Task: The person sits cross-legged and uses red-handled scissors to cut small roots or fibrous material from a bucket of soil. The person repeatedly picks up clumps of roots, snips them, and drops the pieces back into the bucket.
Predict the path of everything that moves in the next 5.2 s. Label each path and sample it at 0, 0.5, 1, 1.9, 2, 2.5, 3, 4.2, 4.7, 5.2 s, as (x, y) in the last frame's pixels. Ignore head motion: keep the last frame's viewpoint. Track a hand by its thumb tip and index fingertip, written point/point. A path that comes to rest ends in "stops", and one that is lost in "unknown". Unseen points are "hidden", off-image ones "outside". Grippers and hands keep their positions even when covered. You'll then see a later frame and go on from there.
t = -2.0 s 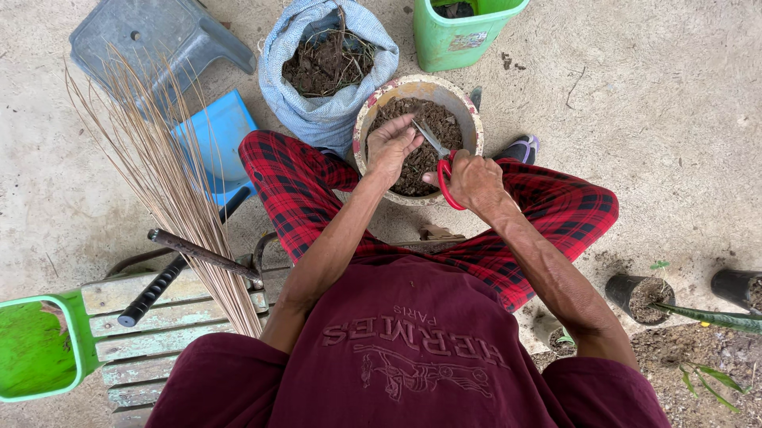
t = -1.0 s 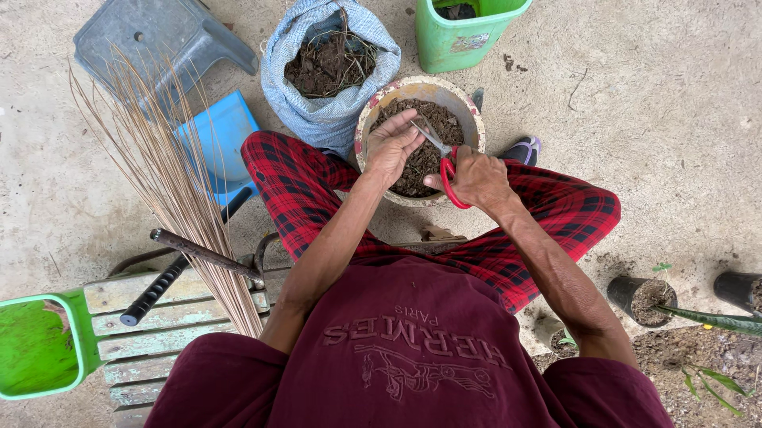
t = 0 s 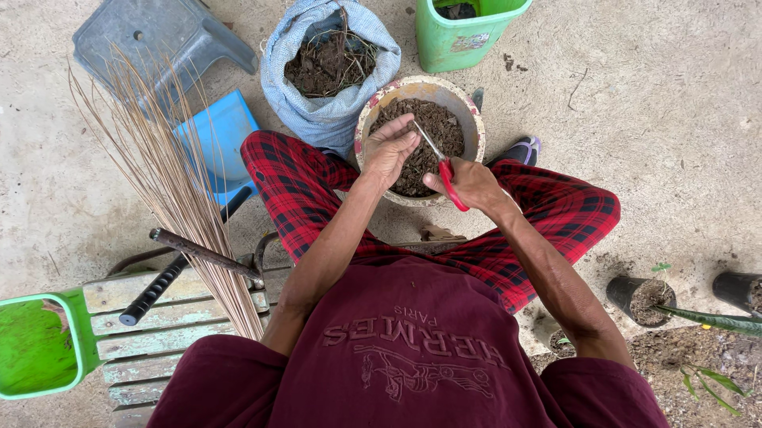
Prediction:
red-handled scissors: (443, 162) (445, 157) (441, 168) (444, 172) (434, 177) (436, 199) (440, 189) (438, 162) (451, 166) (450, 170)
clump of soil and roots: hidden hidden hidden hidden hidden hidden hidden (375, 97) (407, 143) (400, 144)
left hand: (413, 134)/(412, 117) (413, 134)/(403, 117) (409, 140)/(404, 127) (372, 105)/(364, 101) (353, 92)/(343, 86) (303, 89)/(292, 82) (296, 103)/(285, 96) (359, 87)/(357, 94) (415, 148)/(409, 134) (404, 147)/(400, 128)
right hand: (424, 179)/(454, 182) (430, 173)/(467, 168) (436, 165)/(444, 193) (442, 179)/(440, 188) (433, 184)/(430, 189) (428, 209)/(438, 215) (427, 197)/(440, 202) (423, 176)/(442, 175) (438, 175)/(463, 180) (438, 188)/(462, 187)

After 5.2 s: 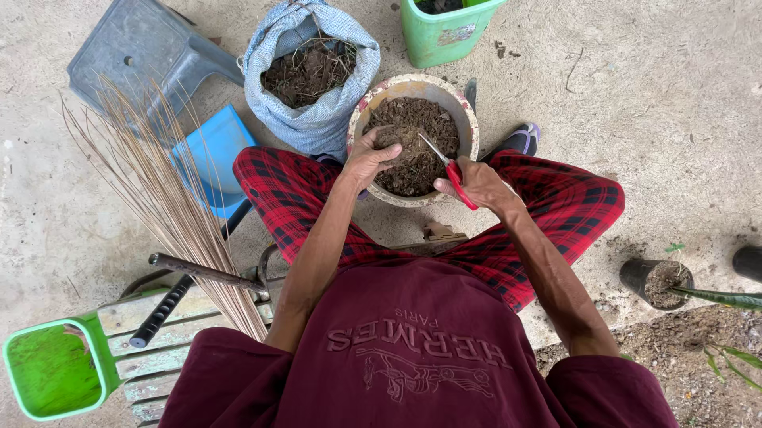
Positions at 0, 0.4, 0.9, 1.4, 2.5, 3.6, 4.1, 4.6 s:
clump of soil and roots: (396, 144) (398, 147) (399, 145) (398, 148) (393, 138) (380, 135) stops
left hand: (400, 147)/(396, 127) (404, 154)/(400, 125) (400, 156)/(395, 129) (399, 156)/(397, 131) (408, 152)/(403, 124) (368, 130)/(370, 123) (377, 136)/(377, 128) (374, 135)/(370, 124)
right hand: (438, 185)/(463, 182) (436, 183)/(464, 174) (440, 162)/(450, 188) (439, 192)/(472, 159) (430, 177)/(465, 166) (429, 188)/(462, 159) (425, 177)/(453, 171) (425, 177)/(456, 170)

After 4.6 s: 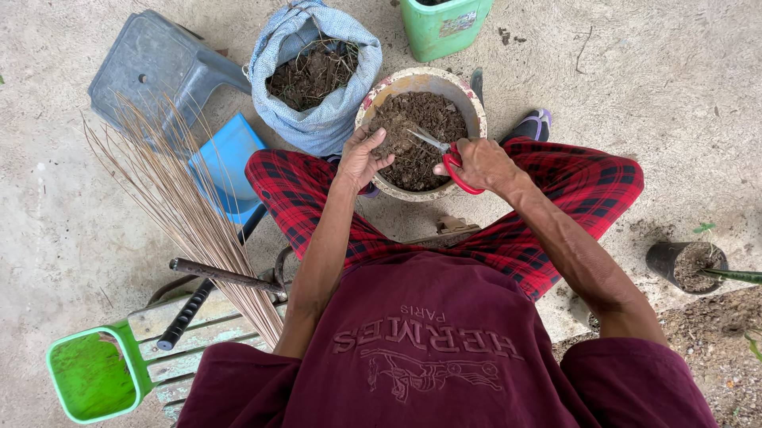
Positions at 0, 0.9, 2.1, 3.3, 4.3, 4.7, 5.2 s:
left hand: (382, 132)/(378, 121) (381, 134)/(373, 132) (390, 137)/(378, 129) (406, 149)/(395, 124) (404, 155)/(392, 126) (400, 152)/(390, 128) (402, 146)/(388, 119)
right hand: (435, 170)/(468, 161) (433, 167)/(465, 162) (425, 171)/(462, 159) (430, 180)/(471, 158) (429, 169)/(462, 172) (432, 183)/(468, 161) (435, 172)/(466, 177)

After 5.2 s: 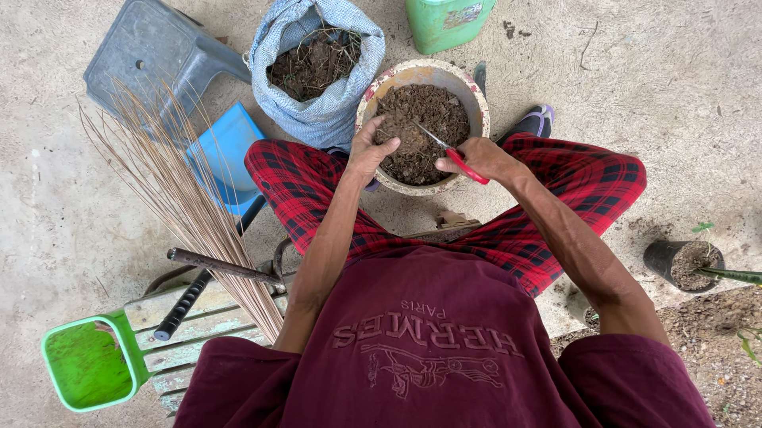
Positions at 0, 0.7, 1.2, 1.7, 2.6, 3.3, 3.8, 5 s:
red-handled scissors: (449, 150) (459, 128) (467, 134) (471, 136) (476, 125) (480, 128) (478, 132) (471, 141)
clump of soil and roots: (396, 133) (399, 128) (408, 122) (412, 119) (413, 114) (414, 116) (411, 116) (408, 124)
left hand: (403, 139)/(390, 111) (397, 124)/(386, 104) (404, 121)/(397, 102) (413, 122)/(407, 100) (425, 120)/(417, 96) (417, 117)/(410, 96) (415, 118)/(409, 97) (412, 126)/(406, 104)
right hand: (436, 166)/(467, 172) (459, 159)/(479, 120) (470, 156)/(482, 144) (469, 162)/(494, 142) (473, 151)/(497, 135) (477, 159)/(504, 133) (477, 151)/(491, 148) (464, 168)/(490, 153)

